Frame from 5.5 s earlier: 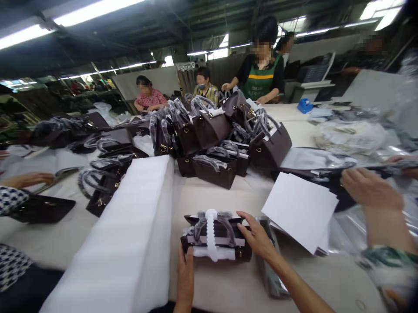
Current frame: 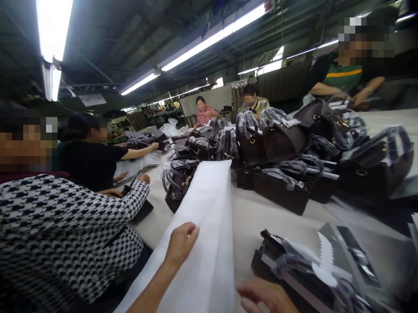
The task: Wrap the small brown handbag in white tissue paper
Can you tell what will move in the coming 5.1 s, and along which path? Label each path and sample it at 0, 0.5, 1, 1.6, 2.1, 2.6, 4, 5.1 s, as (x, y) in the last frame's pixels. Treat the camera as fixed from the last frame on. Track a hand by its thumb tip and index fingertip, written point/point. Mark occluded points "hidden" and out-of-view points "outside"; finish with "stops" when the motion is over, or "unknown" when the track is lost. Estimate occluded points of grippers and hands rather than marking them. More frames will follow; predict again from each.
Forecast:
small brown handbag: (307, 278) (307, 278) (316, 291) (275, 224) (306, 256) (287, 271) (297, 279) (297, 279)
white tissue wrapping sheet: (199, 230) (250, 239) outside (300, 277) (290, 285) (280, 293) (295, 253) (305, 241)

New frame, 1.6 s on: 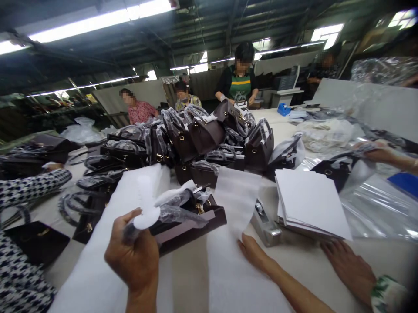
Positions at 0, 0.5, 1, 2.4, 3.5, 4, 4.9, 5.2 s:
small brown handbag: (183, 222) (217, 234) (212, 251) (218, 254) stops
white tissue wrapping sheet: (232, 243) (227, 254) (222, 266) (224, 228) (222, 218) (223, 228) (213, 233) (223, 231)
left hand: (140, 212)/(140, 213) (194, 227)/(196, 224) (186, 248)/(188, 246) (190, 287)/(171, 265) (202, 224)/(207, 215) (204, 229)/(215, 224) (212, 222)/(217, 236) (224, 233)/(226, 235)

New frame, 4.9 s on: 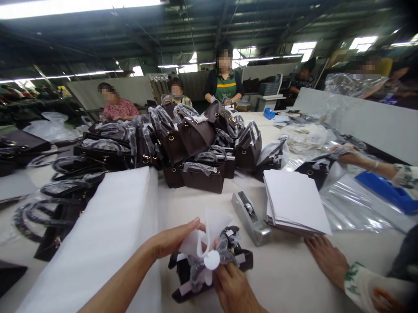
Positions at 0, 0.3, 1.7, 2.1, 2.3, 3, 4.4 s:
small brown handbag: (210, 265) (212, 263) (216, 250) (216, 253) (219, 253) (207, 263) (214, 272)
white tissue wrapping sheet: (206, 239) (218, 236) (218, 224) (219, 224) (218, 226) (209, 232) (203, 246)
left hand: (205, 229)/(210, 243) (218, 238)/(220, 241) (217, 231)/(215, 231) (220, 236)/(218, 246) (218, 245)/(222, 250) (205, 255)/(198, 259) (202, 284)/(209, 268)
right hand: (220, 274)/(207, 253) (217, 278)/(208, 259) (236, 234)/(241, 242) (236, 240)/(240, 240) (241, 237)/(240, 228) (230, 249)/(224, 232) (227, 287)/(217, 283)

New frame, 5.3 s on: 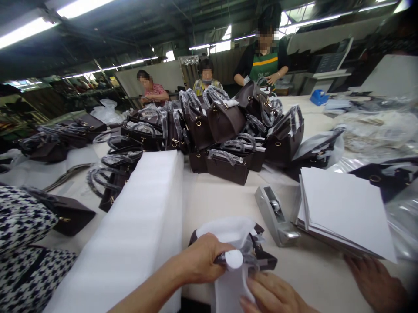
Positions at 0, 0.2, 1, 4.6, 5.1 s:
left hand: (219, 269)/(223, 271) (225, 264)/(228, 266) (228, 258)/(236, 226) (224, 284)/(213, 267) (240, 293)/(243, 272)
right hand: (255, 308)/(242, 303) (264, 300)/(252, 297) (241, 298)/(230, 278) outside/(219, 293) unknown

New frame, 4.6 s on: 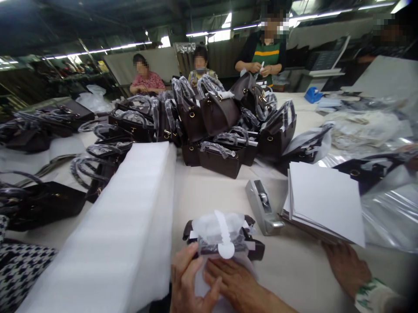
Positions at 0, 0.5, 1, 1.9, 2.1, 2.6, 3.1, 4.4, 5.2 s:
small brown handbag: (223, 243) (221, 238) (218, 206) (225, 232) (227, 236) (229, 243) stops
white tissue wrapping sheet: (221, 248) (220, 244) (225, 252) (227, 248) (227, 246) (229, 240) (229, 241) (225, 237) (226, 242)
left hand: (208, 269)/(198, 253) (223, 276)/(227, 257) (226, 213)/(222, 190) (231, 228)/(237, 215) (228, 229)/(237, 221) (225, 228)/(231, 220) (219, 211)/(219, 216) (234, 239)/(236, 222) (231, 238)/(236, 227)

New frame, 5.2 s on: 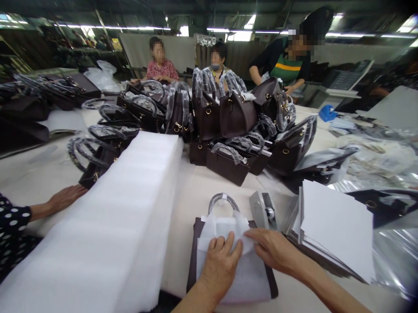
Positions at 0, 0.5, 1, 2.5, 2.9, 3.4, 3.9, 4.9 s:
left hand: (235, 254)/(242, 243) (235, 254)/(241, 241) (230, 253)/(236, 236) (220, 243)/(226, 229) (217, 253)/(223, 252) (221, 254)/(221, 262) (208, 238)/(216, 224) unknown
right hand: (254, 240)/(244, 237) (240, 217)/(234, 208) unknown

